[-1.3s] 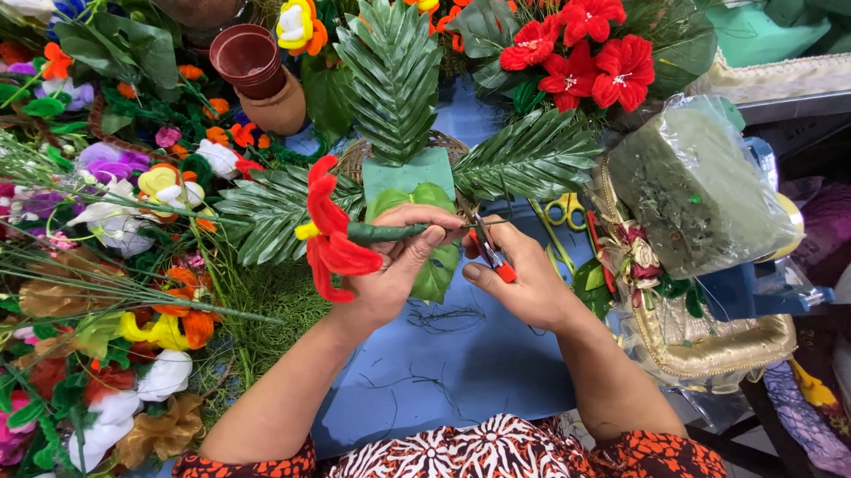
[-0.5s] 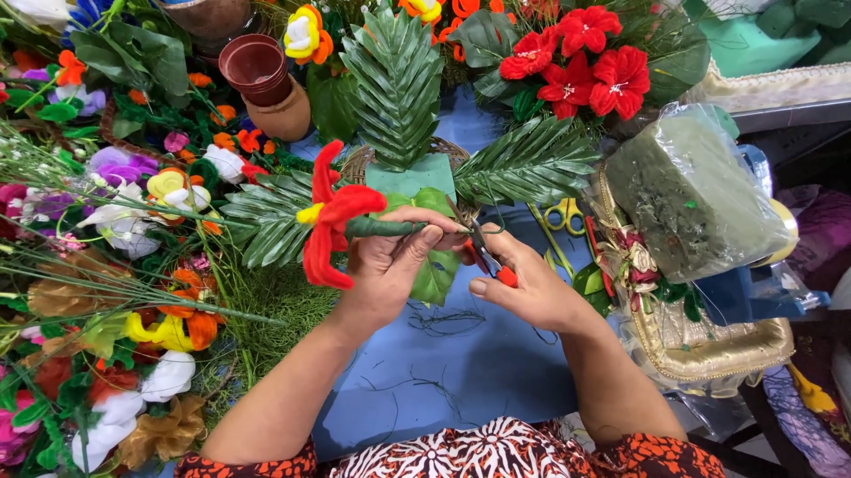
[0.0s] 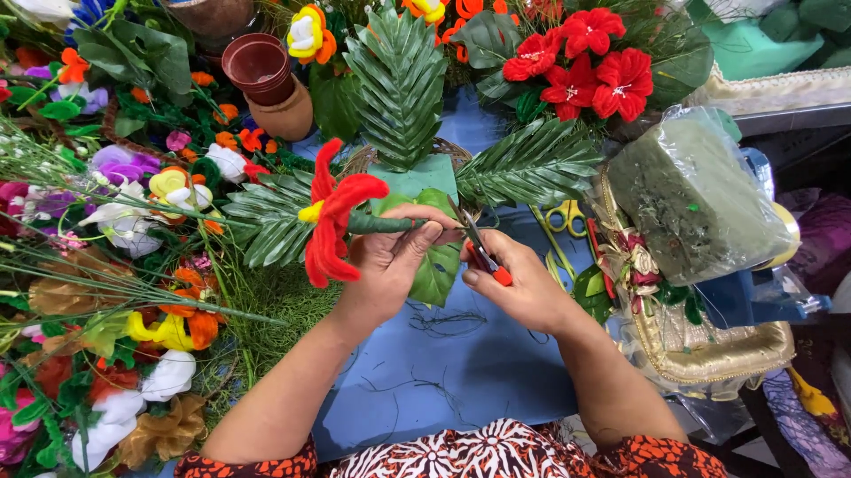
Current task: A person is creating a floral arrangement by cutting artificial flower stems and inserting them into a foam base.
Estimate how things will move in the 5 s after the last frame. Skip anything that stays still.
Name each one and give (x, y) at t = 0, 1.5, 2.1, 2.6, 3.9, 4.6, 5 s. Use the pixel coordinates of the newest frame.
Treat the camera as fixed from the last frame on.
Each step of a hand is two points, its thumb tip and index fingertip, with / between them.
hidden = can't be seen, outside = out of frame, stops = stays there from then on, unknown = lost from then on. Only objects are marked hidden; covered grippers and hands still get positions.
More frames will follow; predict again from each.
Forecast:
red pipe-cleaner flower with yellow center and green stem: (346, 220) (339, 243) (342, 229) (353, 226) (349, 248) (348, 244) (303, 240)
left hand: (438, 221)/(453, 220) (428, 222)/(447, 197) (430, 216)/(450, 222) (439, 219)/(456, 225) (440, 228)/(456, 231) (439, 226)/(455, 226) (397, 208)/(419, 212)

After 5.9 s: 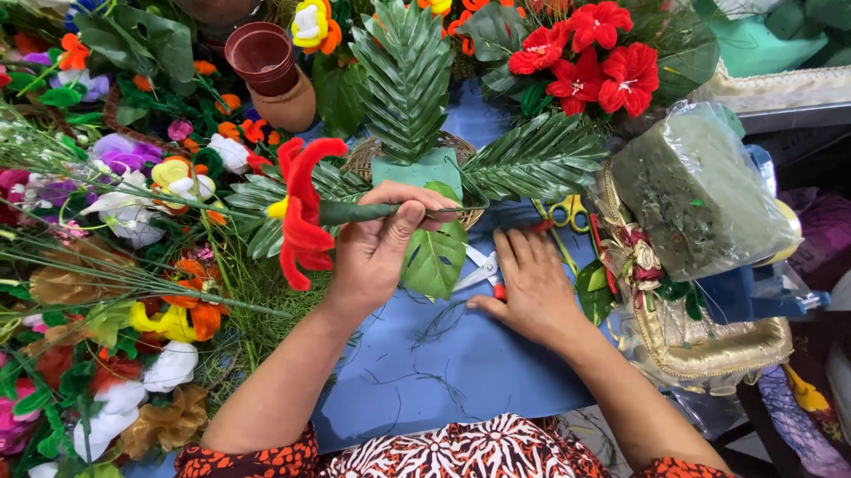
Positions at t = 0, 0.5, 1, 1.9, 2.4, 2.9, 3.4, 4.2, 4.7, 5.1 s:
red pipe-cleaner flower with yellow center and green stem: (319, 212) (340, 228) (332, 226) (358, 265) (446, 294) (338, 205) (320, 160) (373, 166) (322, 159) (306, 182)
left hand: (418, 202)/(435, 209) (434, 218)/(448, 224) (420, 203)/(433, 204) (428, 213)/(436, 205) (471, 232)/(457, 198) (409, 200)/(430, 189) (389, 175)/(423, 189) (410, 191)/(436, 211) (395, 181)/(421, 198) (386, 183)/(413, 195)
right hand: (469, 306)/(497, 235) (479, 233)/(469, 216) (463, 202)/(465, 201) (449, 194)/(453, 207) (455, 193)/(465, 216) (455, 199)/(447, 220) (457, 208)/(454, 233) (465, 239)/(460, 262) (464, 213)/(461, 238) (457, 197)/(460, 228)

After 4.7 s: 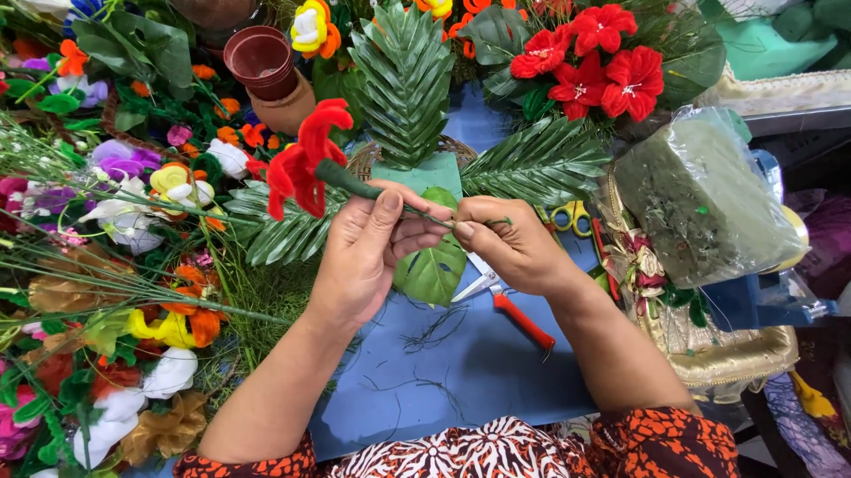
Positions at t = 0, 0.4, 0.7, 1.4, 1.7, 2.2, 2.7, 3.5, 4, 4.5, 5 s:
red pipe-cleaner flower with yellow center and green stem: (322, 169) (305, 192) (337, 243) (309, 176) (322, 151) (392, 161) (447, 186) (461, 187) (462, 189) (457, 195) (357, 190)
left hand: (395, 191)/(422, 208) (386, 194)/(414, 205) (411, 220)/(427, 208) (387, 194)/(412, 210) (389, 192)/(414, 216) (419, 208)/(448, 209) (447, 233)/(491, 217) (459, 247)/(498, 246) (457, 251)/(494, 248) (460, 258)/(490, 261) (431, 238)/(470, 208)
right hand: (466, 223)/(463, 248) (459, 206)/(461, 237) (457, 199)/(455, 229) (446, 225)/(458, 246) (445, 245)/(466, 260) (451, 278)/(449, 287) (452, 298)/(434, 304) (453, 302)/(424, 298) (449, 304)/(428, 296) (458, 321)/(426, 306) (479, 255)/(487, 235)

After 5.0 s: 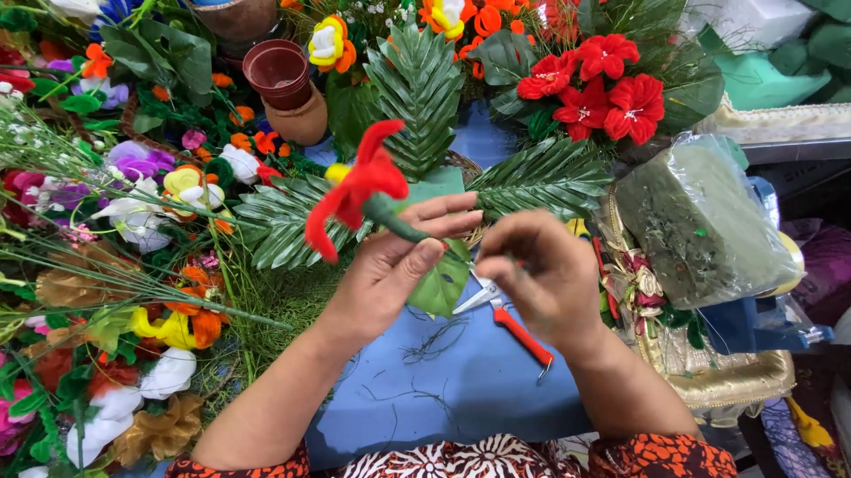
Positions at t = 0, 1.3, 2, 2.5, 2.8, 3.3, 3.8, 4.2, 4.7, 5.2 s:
red pipe-cleaner flower with yellow center and green stem: (367, 197) (374, 267) (363, 244) (361, 234) (359, 226) (327, 173) (358, 174) (355, 183) (329, 198) (290, 195)
left hand: (437, 245)/(475, 219) (461, 254)/(451, 237) (448, 248)/(458, 234) (447, 247)/(457, 248) (440, 239)/(452, 251) (408, 218)/(434, 238) (418, 224)/(441, 246) (420, 223)/(441, 241) (420, 227)/(441, 244) (376, 204)/(411, 213)
right hand: (482, 264)/(490, 246) (451, 244)/(446, 235) (454, 240)/(446, 242) (452, 243)/(449, 245) (446, 248)/(446, 248) (456, 263)/(473, 228) (438, 280)/(446, 240) (440, 274)/(450, 246) (443, 258)/(454, 248) (455, 262)/(475, 235)

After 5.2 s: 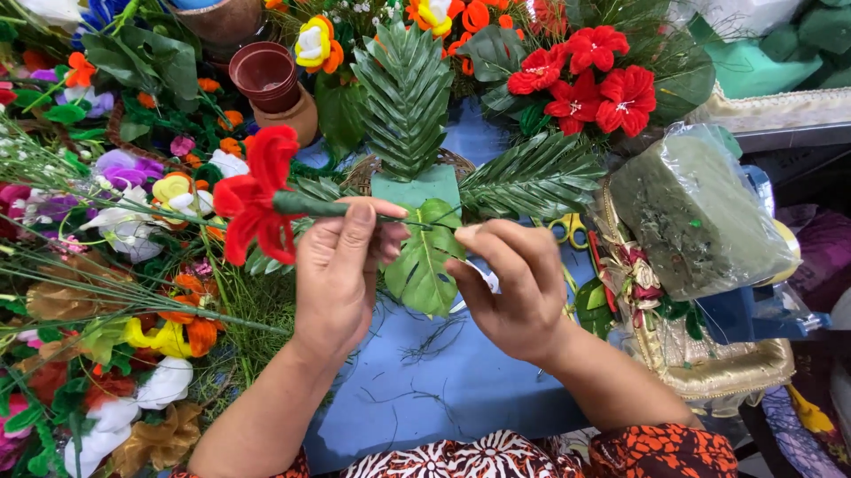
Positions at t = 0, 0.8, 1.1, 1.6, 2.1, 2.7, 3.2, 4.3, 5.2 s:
red pipe-cleaner flower with yellow center and green stem: (277, 200) (306, 242) (307, 254) (311, 260) (334, 216) (381, 224) (306, 205) (335, 172) (461, 221)
left hand: (365, 206)/(401, 214) (379, 237)/(431, 226) (388, 245)/(431, 246) (393, 243)/(427, 244) (402, 232)/(421, 243) (402, 259)/(413, 263) (383, 224)/(408, 235) (397, 239)/(389, 178) (459, 267)/(469, 229)
right hand: (446, 262)/(466, 235) (468, 245)/(440, 245) (464, 247)/(435, 250) (444, 250)/(441, 255) (430, 256)/(444, 263) (420, 270)/(427, 263) (423, 258)/(427, 255) (416, 261)/(439, 273) (445, 270)/(440, 273)

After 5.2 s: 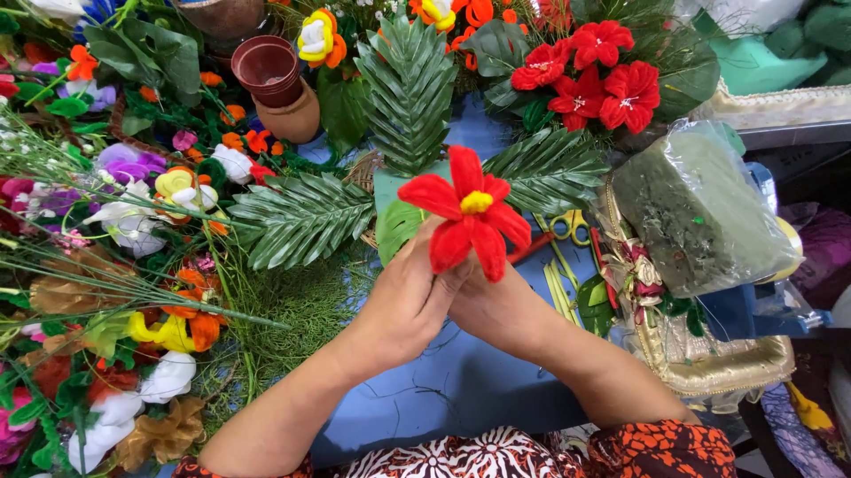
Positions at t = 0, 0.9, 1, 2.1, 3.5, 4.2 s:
red pipe-cleaner flower with yellow center and green stem: (465, 215) (326, 170) (323, 172) (338, 312) (406, 384) (484, 353)
left hand: (464, 261)/(474, 223) (376, 204)/(396, 211) (368, 199)/(387, 205) (420, 228)/(465, 248) (434, 283)/(464, 278) (465, 270)/(471, 234)
right hand: (448, 264)/(444, 268) (434, 255)/(446, 259) (437, 248)/(450, 258) (527, 263)/(503, 281) (472, 242)/(464, 246) (481, 226)/(475, 226)

